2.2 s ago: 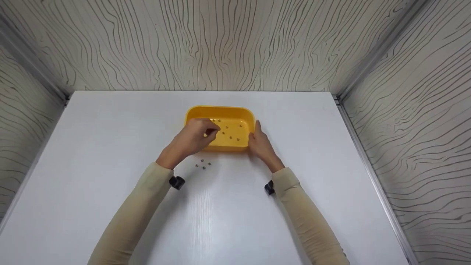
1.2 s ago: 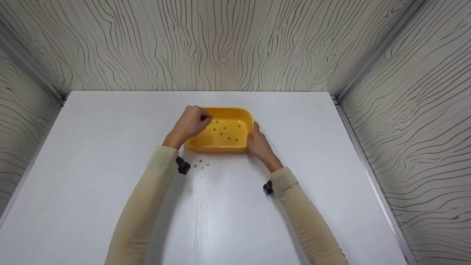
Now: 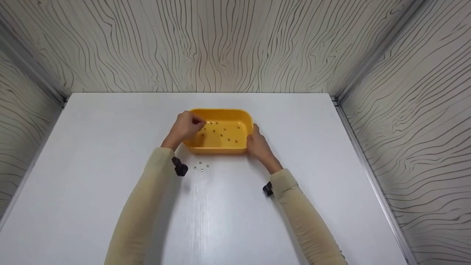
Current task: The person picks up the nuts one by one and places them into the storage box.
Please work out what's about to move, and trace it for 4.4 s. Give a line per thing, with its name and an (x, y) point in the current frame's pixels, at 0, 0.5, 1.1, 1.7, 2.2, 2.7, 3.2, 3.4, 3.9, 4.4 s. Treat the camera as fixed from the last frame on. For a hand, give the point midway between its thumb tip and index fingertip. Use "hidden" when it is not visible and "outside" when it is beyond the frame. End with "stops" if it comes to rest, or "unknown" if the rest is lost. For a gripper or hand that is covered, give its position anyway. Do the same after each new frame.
small metal nut: (195, 168) (195, 168) hidden hidden hidden hidden hidden (210, 159) (218, 134) (219, 110)
left hand: (211, 131) (214, 150) (204, 172) (198, 175) (196, 176) (196, 176) (210, 175) (214, 171) (224, 144) (224, 118)

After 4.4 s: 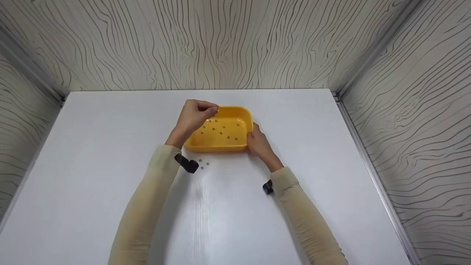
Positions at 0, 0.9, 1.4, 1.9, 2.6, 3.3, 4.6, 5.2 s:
small metal nut: (218, 107) (208, 120) stops
left hand: (223, 116) (212, 128) (212, 122) (218, 135) (213, 167) (204, 175) (202, 175) (211, 177)

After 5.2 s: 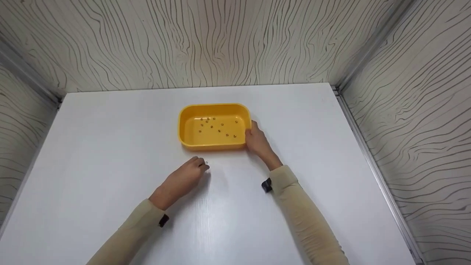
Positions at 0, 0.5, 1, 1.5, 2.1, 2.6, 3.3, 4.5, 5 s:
small metal nut: (208, 167) (215, 151) (213, 118) (204, 112) (203, 121) (202, 125) stops
left hand: (210, 176) (222, 160) (216, 127) (209, 118) (208, 128) (206, 124) (205, 169) (197, 172) (197, 173)

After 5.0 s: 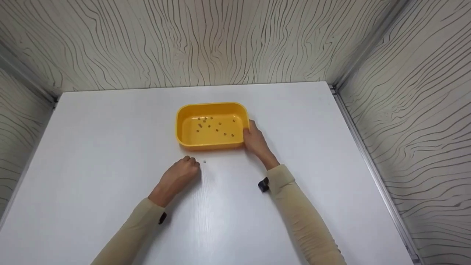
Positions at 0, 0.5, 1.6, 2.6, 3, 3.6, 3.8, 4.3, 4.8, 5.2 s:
small metal nut: hidden hidden (208, 154) (201, 111) (203, 116) (199, 120) stops
left hand: (195, 172) (195, 173) (214, 162) (204, 115) (204, 120) (210, 126) (211, 138) (215, 163) (205, 168) (204, 170)

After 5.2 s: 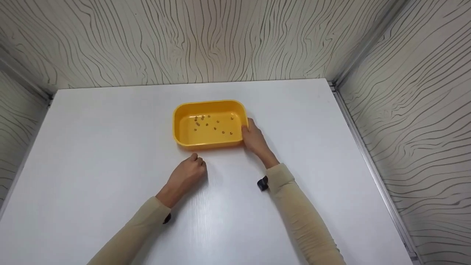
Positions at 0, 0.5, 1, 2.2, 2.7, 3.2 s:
small metal nut: hidden hidden hidden (213, 123) (206, 113) (203, 117)
left hand: (203, 168) (203, 169) (202, 171) (219, 132) (211, 119) (208, 122)

